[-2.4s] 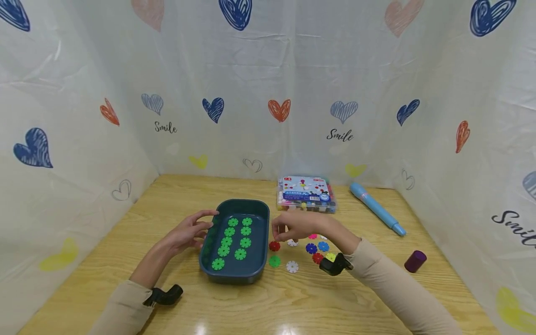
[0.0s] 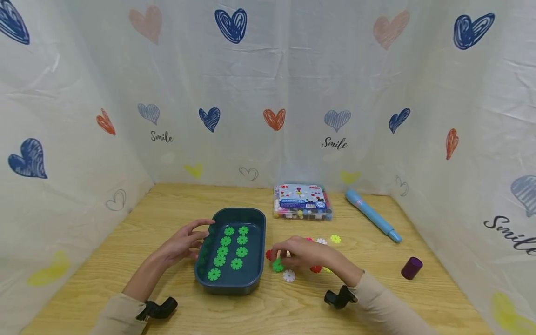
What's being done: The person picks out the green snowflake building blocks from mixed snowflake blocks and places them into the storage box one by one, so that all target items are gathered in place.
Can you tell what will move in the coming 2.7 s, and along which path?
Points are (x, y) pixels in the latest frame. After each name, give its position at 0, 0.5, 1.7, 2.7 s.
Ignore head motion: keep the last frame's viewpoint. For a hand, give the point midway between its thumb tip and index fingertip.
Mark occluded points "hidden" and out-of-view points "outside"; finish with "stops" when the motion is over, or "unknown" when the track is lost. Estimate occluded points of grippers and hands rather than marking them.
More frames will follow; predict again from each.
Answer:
green snowflake block: (278, 266) (284, 258) (257, 241) (238, 265)
right hand: (274, 266) (280, 257) (251, 241) (231, 265)

